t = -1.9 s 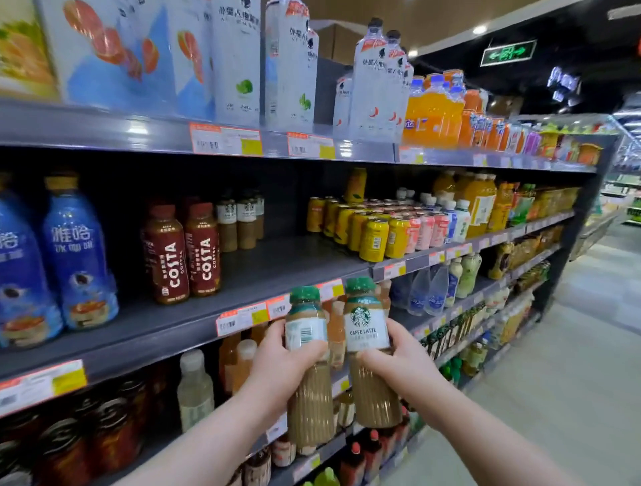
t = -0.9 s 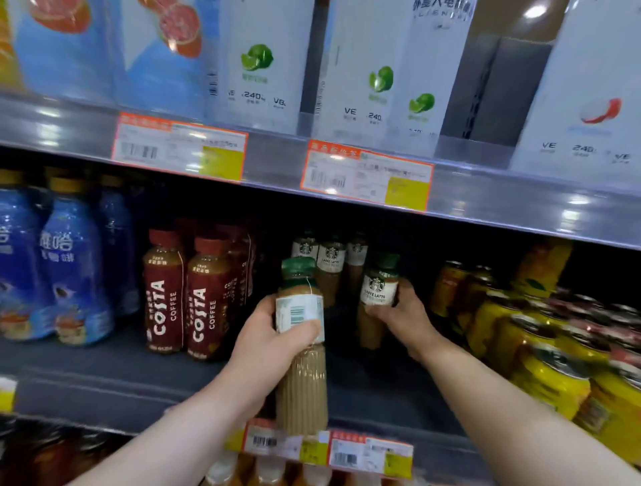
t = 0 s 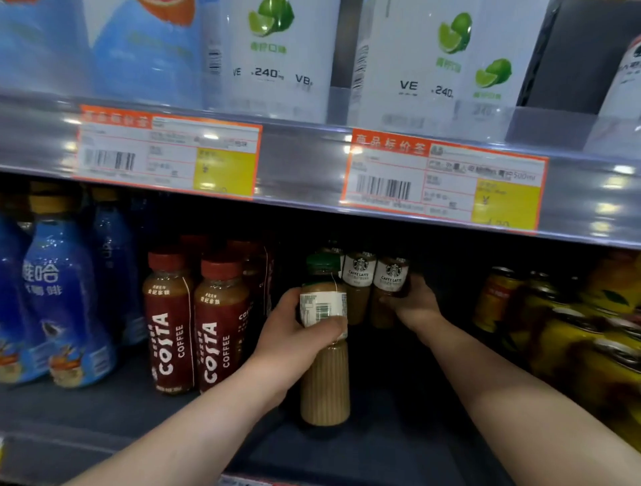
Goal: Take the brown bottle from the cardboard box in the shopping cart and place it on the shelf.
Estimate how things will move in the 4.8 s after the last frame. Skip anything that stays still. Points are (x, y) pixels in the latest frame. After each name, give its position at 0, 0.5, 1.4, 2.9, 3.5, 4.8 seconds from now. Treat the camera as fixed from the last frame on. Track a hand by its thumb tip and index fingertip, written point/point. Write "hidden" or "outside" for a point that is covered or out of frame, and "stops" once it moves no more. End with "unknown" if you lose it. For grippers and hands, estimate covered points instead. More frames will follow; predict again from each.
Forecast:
brown Starbucks latte bottle with green cap: (324, 339) (375, 321) (432, 298) (426, 292) (426, 292) hidden
left hand: (341, 318)/(331, 293) (401, 324)/(382, 285) (385, 415)/(374, 362) (383, 413)/(375, 362) (362, 411)/(338, 364) unknown
right hand: (382, 302)/(399, 280) (381, 352)/(370, 305) (414, 320)/(442, 293) (422, 318)/(448, 282) (385, 392)/(386, 343) unknown

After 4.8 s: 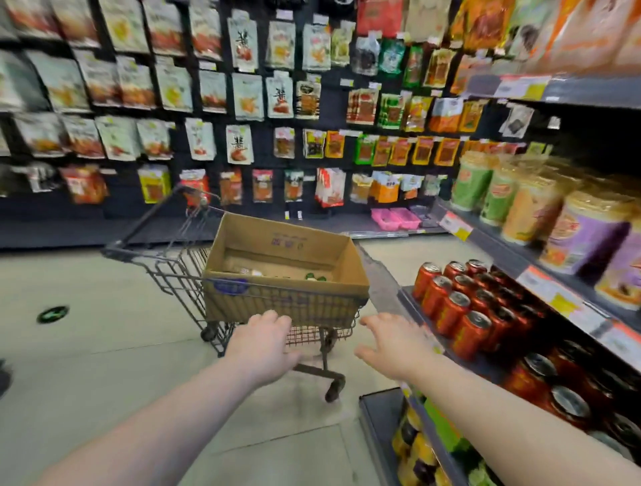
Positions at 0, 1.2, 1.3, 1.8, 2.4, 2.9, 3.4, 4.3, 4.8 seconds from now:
brown Starbucks latte bottle with green cap: hidden (297, 287) (297, 287) (297, 287) (297, 287) (299, 295) (305, 273) (311, 228) (338, 257)
brown Starbucks latte bottle with green cap: hidden (272, 287) (272, 287) (272, 287) (272, 287) (272, 294) (274, 269) (289, 224) (333, 256)
left hand: (307, 347)/(290, 323) (264, 246)/(257, 240) (263, 244)/(257, 239) (267, 258)/(260, 256) (277, 284)/(262, 288) (277, 291)/(260, 295) (280, 268)/(269, 270) (300, 225)/(295, 223) (343, 257)/(346, 249)
right hand: (351, 343)/(356, 315) (299, 248)/(304, 242) (296, 248)/(302, 244) (302, 262)/(309, 261) (297, 286)/(305, 287) (292, 295)/(301, 297) (298, 273)/(306, 278) (309, 229)/(322, 231) (344, 257)/(352, 258)

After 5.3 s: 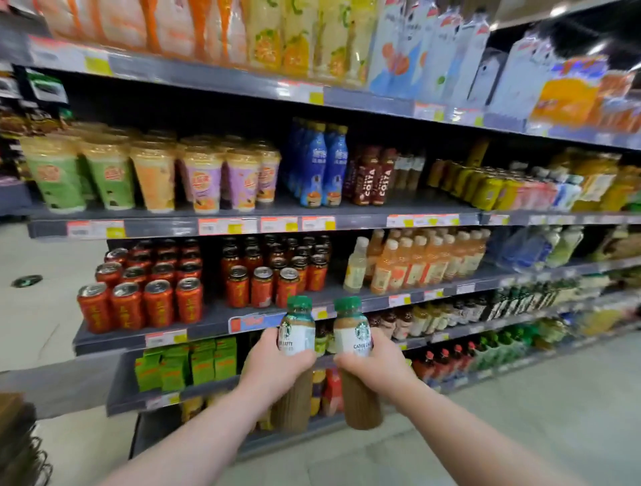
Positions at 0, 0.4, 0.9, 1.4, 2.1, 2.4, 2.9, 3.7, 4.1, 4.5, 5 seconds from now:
brown Starbucks latte bottle with green cap: (357, 362) (491, 351) (557, 319) (499, 233) (423, 177) (405, 175) (392, 171) stops
brown Starbucks latte bottle with green cap: (294, 363) (427, 343) (483, 298) (464, 223) (412, 190) (418, 183) (432, 182) (419, 174) (408, 173) stops
left hand: (314, 351)/(294, 339) (450, 333)/(417, 318) (498, 290)/(478, 276) (475, 220)/(463, 213) (413, 191)/(406, 182) (416, 184)/(408, 176) (428, 183)/(418, 175) (423, 178)/(410, 169) (416, 208)/(399, 198) stops
right hand: (335, 353)/(349, 342) (467, 340)/(475, 330) (532, 306)/(540, 299) (485, 226)/(491, 221) (414, 173)/(420, 170) (396, 174)/(402, 170) (387, 176)/(389, 166) (415, 192)/(406, 178) (402, 185)/(400, 173) (398, 183)/(399, 172) (403, 182)/(402, 168)

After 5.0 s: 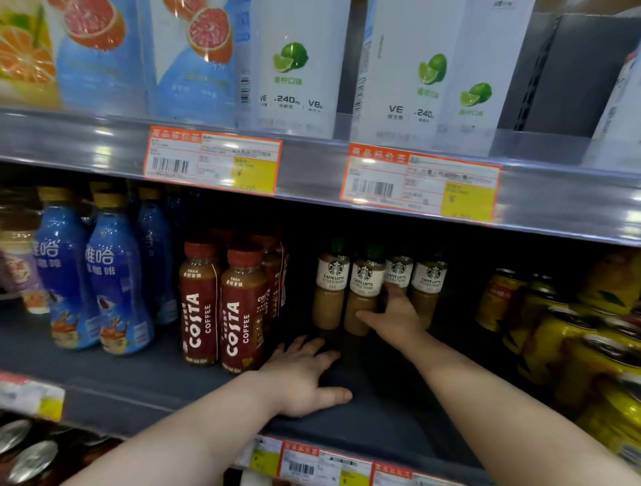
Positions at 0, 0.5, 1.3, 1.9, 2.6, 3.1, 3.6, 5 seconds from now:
left hand: (349, 391)/(341, 346) (328, 399)/(316, 358) unknown
right hand: (358, 312)/(377, 279) (335, 363)/(340, 327) outside unknown

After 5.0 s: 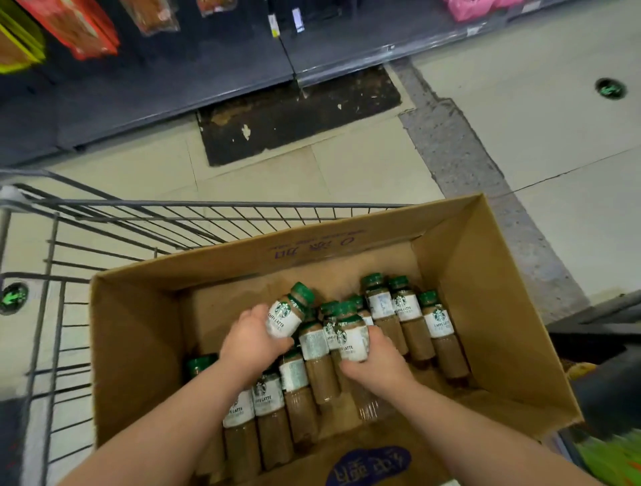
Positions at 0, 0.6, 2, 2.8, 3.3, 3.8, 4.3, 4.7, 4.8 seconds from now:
brown Starbucks latte bottle with green cap: (358, 358) (404, 412) hidden hidden hidden hidden hidden hidden hidden
brown Starbucks latte bottle with green cap: (274, 329) (301, 367) hidden hidden hidden hidden hidden hidden hidden
left hand: (290, 338)/(270, 312) (332, 378)/(308, 339) unknown
right hand: (338, 361)/(355, 337) (374, 405)/(405, 374) unknown

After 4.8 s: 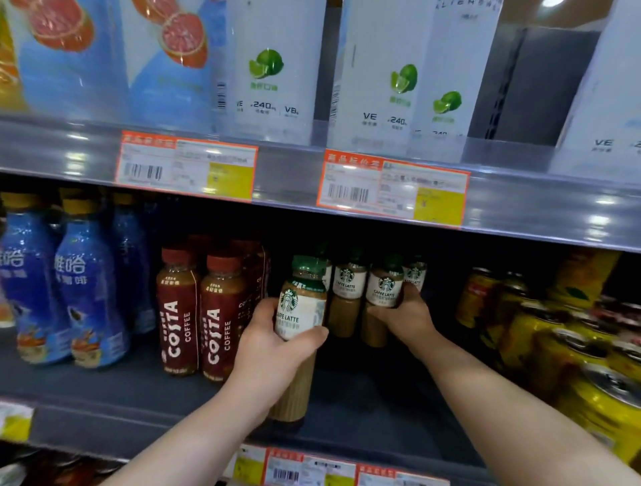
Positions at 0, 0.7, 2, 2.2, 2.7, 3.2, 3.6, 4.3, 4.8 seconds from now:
brown Starbucks latte bottle with green cap: (298, 338) (374, 326) (415, 304) (418, 304) (418, 304) (418, 304) hidden hidden hidden
left hand: (323, 326)/(301, 305) (405, 330)/(365, 291) (361, 402)/(353, 359) (361, 402)/(353, 357) (354, 395)/(340, 354) outside unknown
right hand: (370, 310)/(389, 289) (379, 364)/(382, 314) (401, 325)/(421, 298) (402, 327)/(423, 299) (375, 365)/(380, 323) outside/(37, 456) unknown

